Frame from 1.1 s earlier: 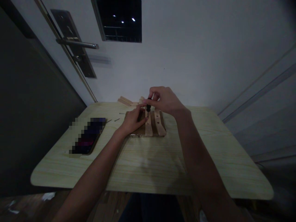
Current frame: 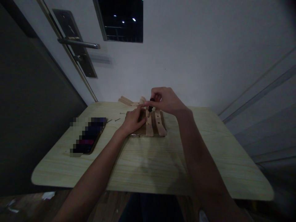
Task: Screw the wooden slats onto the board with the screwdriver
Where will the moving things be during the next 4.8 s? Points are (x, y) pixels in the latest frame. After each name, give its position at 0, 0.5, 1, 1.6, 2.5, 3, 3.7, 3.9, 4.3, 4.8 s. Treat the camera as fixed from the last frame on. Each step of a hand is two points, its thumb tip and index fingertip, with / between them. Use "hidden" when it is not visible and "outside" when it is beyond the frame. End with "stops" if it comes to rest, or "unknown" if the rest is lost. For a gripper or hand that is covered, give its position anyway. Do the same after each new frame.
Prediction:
right hand: (143, 103)/(152, 103) (150, 103)/(144, 100) (143, 103)/(147, 101) (150, 102)/(143, 98) (150, 100)/(142, 98) (143, 102)/(144, 100) (147, 102)/(147, 101) (147, 102)/(148, 101) (147, 101)/(142, 102) (151, 101)/(142, 96)

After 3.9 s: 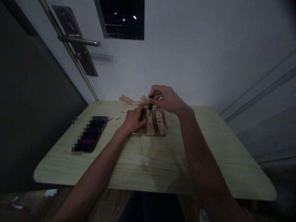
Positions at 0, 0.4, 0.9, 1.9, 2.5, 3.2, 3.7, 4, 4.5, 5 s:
right hand: (148, 101)/(149, 100) (148, 99)/(143, 101) (152, 100)/(144, 94) (149, 99)/(144, 99) (146, 98)/(145, 98) (143, 100)/(148, 100) (148, 102)/(146, 100) (145, 103)/(151, 100) (154, 100)/(144, 99) (143, 101)/(152, 101)

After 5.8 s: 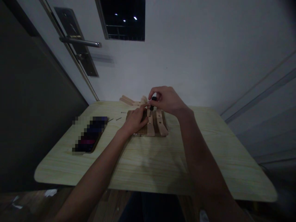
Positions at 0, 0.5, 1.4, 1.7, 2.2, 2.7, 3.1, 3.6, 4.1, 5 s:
right hand: (149, 102)/(149, 100) (152, 101)/(145, 98) (149, 104)/(146, 105) (155, 102)/(143, 99) (150, 102)/(148, 99) (151, 99)/(147, 96) (146, 101)/(151, 99) (156, 99)/(146, 97) (146, 100)/(154, 100) (149, 102)/(150, 98)

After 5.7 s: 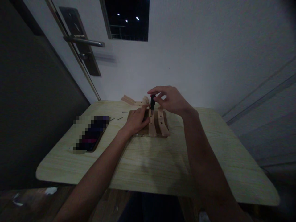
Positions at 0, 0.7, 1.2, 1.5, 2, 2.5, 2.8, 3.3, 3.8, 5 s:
right hand: (155, 99)/(147, 95) (149, 100)/(152, 98) (153, 102)/(148, 98) (149, 101)/(152, 99) (156, 102)/(149, 99) (151, 102)/(152, 99) (153, 101)/(153, 97) (158, 100)/(149, 94) (148, 104)/(157, 101) (146, 104)/(157, 103)

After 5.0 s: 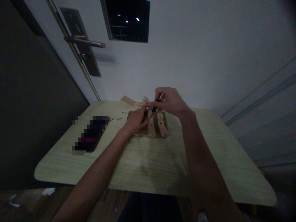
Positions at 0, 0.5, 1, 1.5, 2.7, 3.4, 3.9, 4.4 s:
right hand: (146, 104)/(156, 103) (154, 100)/(149, 98) (147, 101)/(157, 101) (155, 101)/(147, 99) (153, 98)/(148, 98) (154, 98)/(149, 98) stops

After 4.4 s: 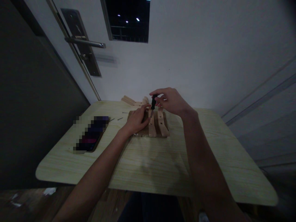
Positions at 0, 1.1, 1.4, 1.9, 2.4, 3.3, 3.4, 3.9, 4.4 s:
right hand: (156, 99)/(149, 97) (153, 100)/(146, 100) (152, 100)/(146, 98) (149, 102)/(150, 100) (153, 101)/(147, 101) (152, 103)/(147, 101) (155, 101)/(147, 100) (149, 103)/(153, 102) (156, 100)/(148, 101)

